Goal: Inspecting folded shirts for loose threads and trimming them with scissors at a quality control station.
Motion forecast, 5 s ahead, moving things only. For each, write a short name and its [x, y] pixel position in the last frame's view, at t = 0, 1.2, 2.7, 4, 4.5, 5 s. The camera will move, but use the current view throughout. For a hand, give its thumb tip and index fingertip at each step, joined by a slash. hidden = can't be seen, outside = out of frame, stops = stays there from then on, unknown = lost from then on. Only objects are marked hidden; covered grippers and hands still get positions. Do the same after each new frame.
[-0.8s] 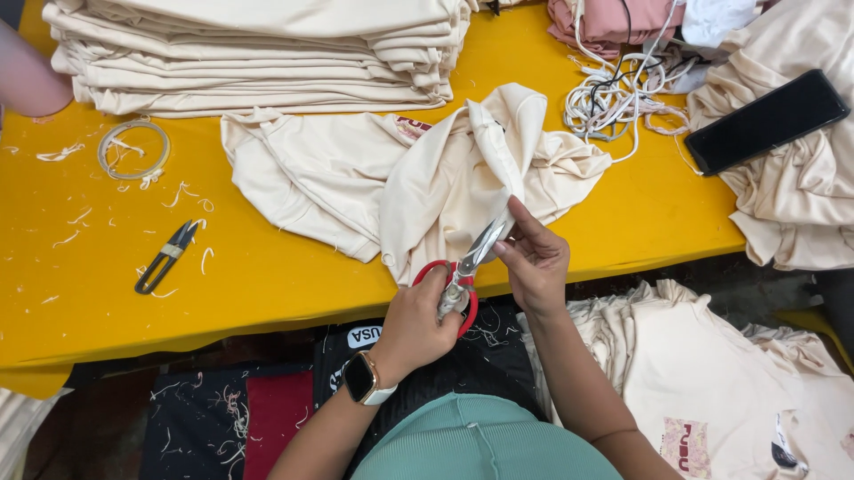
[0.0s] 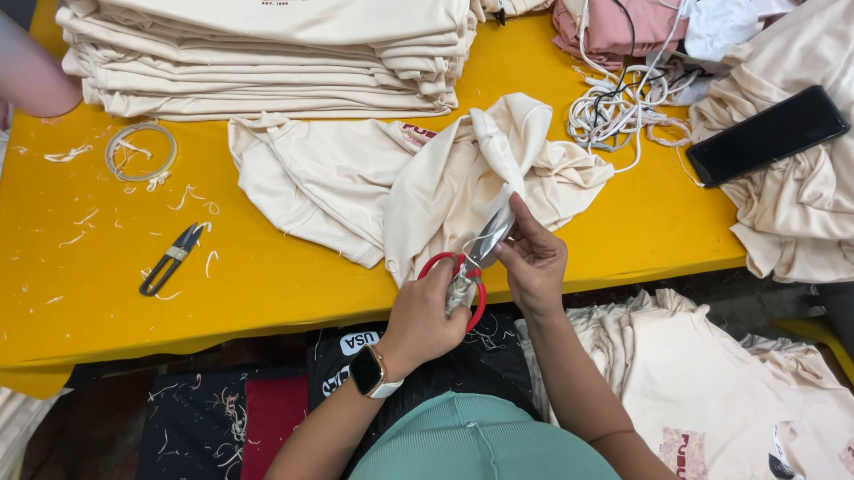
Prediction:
red-handled scissors: [468, 267] [467, 263] [214, 233] stops
cream T-shirt: [424, 187] [424, 184] [425, 197] hidden hidden [474, 180]
left hand: [460, 308]/[461, 278] [457, 306]/[459, 272] [433, 303]/[398, 277] unknown
right hand: [493, 246]/[519, 200] [491, 243]/[515, 199] [537, 217]/[539, 204] unknown

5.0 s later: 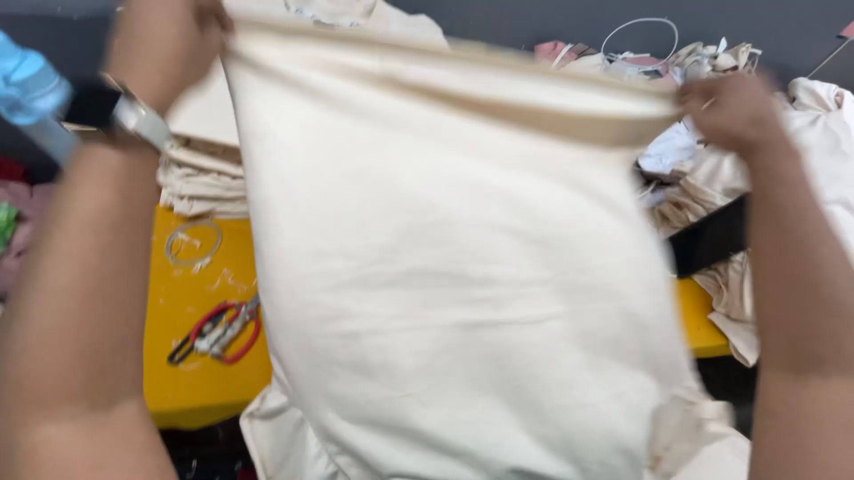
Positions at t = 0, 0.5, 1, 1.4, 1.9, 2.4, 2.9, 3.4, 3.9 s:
cream T-shirt: [460, 273] [447, 233] [441, 215] [432, 214] [419, 248] stops
left hand: [206, 32]/[226, 34] [294, 54]/[274, 62] [291, 31]/[285, 31] [316, 87]/[304, 65] [276, 355]/[247, 347] [255, 343]/[219, 328] [231, 353]/[202, 340] [206, 361]/[193, 336] [228, 352]/[218, 333]
right hand: [697, 100]/[680, 97] [602, 96]/[608, 96] [590, 79]/[595, 78] [577, 118]/[573, 105] [584, 339]/[606, 322] [602, 282]/[580, 256] [651, 276]/[653, 266] [671, 258]/[708, 236] [665, 262]/[704, 239]

